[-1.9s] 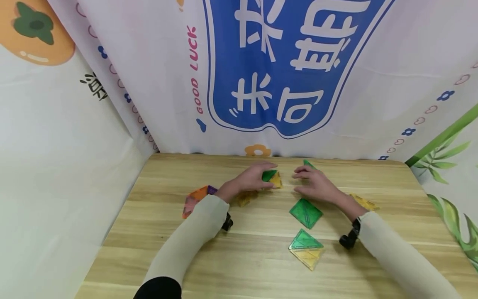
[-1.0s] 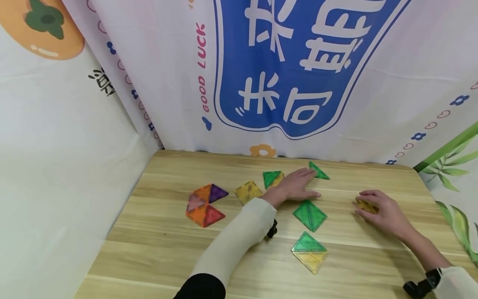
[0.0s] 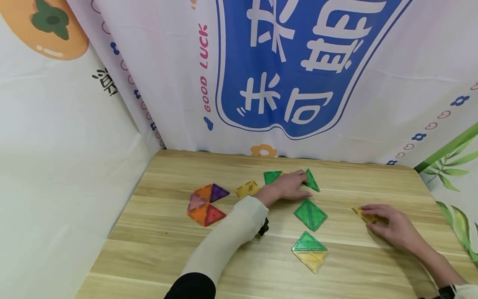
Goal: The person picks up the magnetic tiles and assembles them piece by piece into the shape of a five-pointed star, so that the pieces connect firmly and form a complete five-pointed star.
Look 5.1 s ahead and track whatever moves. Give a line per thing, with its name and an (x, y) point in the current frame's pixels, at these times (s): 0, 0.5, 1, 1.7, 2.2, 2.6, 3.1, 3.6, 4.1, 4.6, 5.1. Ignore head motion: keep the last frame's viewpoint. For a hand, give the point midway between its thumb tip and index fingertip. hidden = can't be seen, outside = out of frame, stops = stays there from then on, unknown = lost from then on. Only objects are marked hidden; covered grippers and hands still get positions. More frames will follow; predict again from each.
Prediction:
yellow triangular magnetic tile: (367, 216) (365, 217) (364, 218) (347, 204) (327, 194) (320, 193) stops
left hand: (304, 188) (308, 187) (308, 185) (305, 184) (304, 185) (303, 185) (304, 186) (303, 184) (278, 181) (241, 181) (214, 187)
right hand: (356, 219) (360, 221) (361, 220) (344, 204) (324, 194) (317, 192) (314, 190) (314, 187) (301, 194) (262, 214) (225, 237)

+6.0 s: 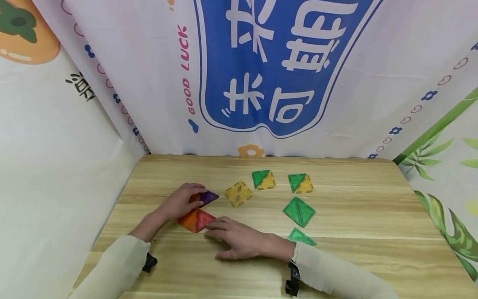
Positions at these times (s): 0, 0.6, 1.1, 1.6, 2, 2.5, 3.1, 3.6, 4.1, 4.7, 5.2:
joined orange, pink, red and purple tiles: (198, 209) (209, 223) (229, 233) (250, 232) (252, 231) stops
left hand: (199, 197) (204, 209) (215, 221) (230, 225) (234, 225) (235, 226) (237, 226) (237, 226) (237, 227) (237, 223) (237, 223)
right hand: (204, 245) (221, 247) (242, 243) (259, 234) (260, 228) (259, 228) (258, 229) (258, 230) (258, 231) (257, 228) (259, 227)

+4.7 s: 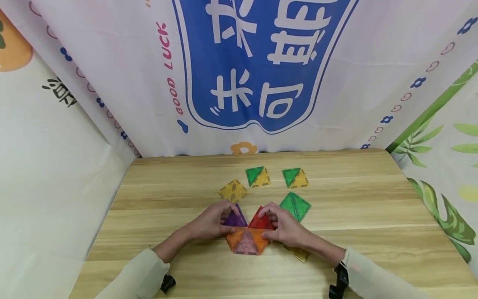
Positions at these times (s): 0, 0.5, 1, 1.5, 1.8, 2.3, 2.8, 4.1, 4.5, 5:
left hand: (231, 223) (232, 222) (236, 223) (237, 222) (237, 223) (236, 223) (231, 210) (220, 192) (221, 194) (222, 197)
right hand: (253, 227) (254, 226) (253, 224) (251, 223) (252, 220) (250, 225) (243, 205) (231, 195) stops

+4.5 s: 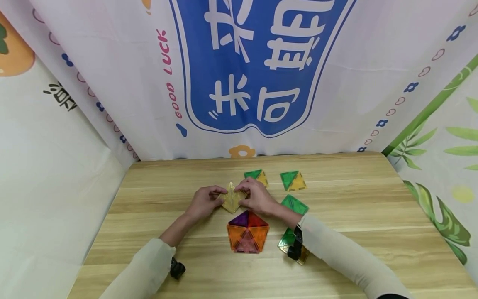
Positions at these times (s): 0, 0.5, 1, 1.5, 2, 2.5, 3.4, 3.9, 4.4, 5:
yellow magnetic tile pair: (232, 198) (233, 200) (238, 208) (238, 211) (237, 213) (236, 214) (228, 224) (227, 228) stops
left hand: (220, 196) (221, 200) (224, 209) (224, 212) (224, 215) (230, 210) (221, 222) (223, 202) (234, 177) (241, 178)
right hand: (230, 197) (232, 196) (236, 202) (236, 205) (235, 207) (246, 221) (246, 226) (248, 206) (252, 183) (247, 182)

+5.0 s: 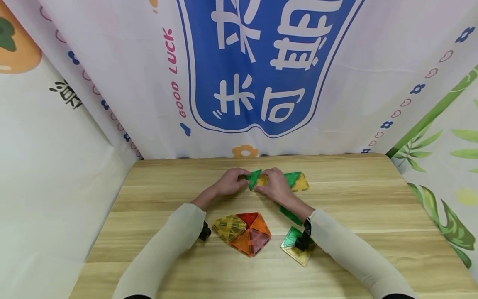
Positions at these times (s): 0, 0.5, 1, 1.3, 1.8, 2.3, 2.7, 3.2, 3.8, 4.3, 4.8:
joined orange, pink, red and purple tiles: (249, 231) (249, 231) (249, 231) (249, 231) (249, 231) (249, 231) (249, 231) (249, 231) (246, 227) (244, 212) (243, 210)
green and yellow magnetic tile pair: (257, 179) (254, 182) (253, 187) (252, 193) (249, 202) (248, 207) (248, 208) (246, 209) (240, 208) (225, 205) (224, 206)
left hand: (244, 178) (241, 179) (241, 184) (238, 189) (235, 200) (234, 206) (233, 209) (239, 199) (235, 201) (217, 201) (220, 198)
right hand: (250, 182) (247, 183) (250, 184) (249, 188) (247, 198) (246, 202) (245, 203) (248, 223) (244, 227) (241, 209) (247, 207)

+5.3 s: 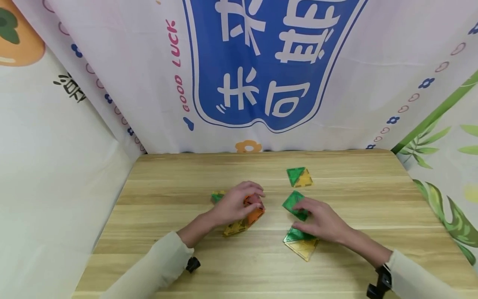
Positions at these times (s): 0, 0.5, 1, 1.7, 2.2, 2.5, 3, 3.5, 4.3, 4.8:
green and yellow magnetic tile pair: (301, 242) (301, 240) (301, 239) (298, 240) (295, 235) (287, 228) (264, 201) (248, 185) (242, 185) (240, 186)
left hand: (256, 202) (283, 222) (287, 232) (283, 230) (278, 228) (271, 221) (251, 197) (233, 184) (229, 186) (231, 177)
right hand: (285, 218) (297, 237) (296, 245) (293, 243) (293, 237) (288, 228) (269, 201) (250, 183) (243, 183) (240, 196)

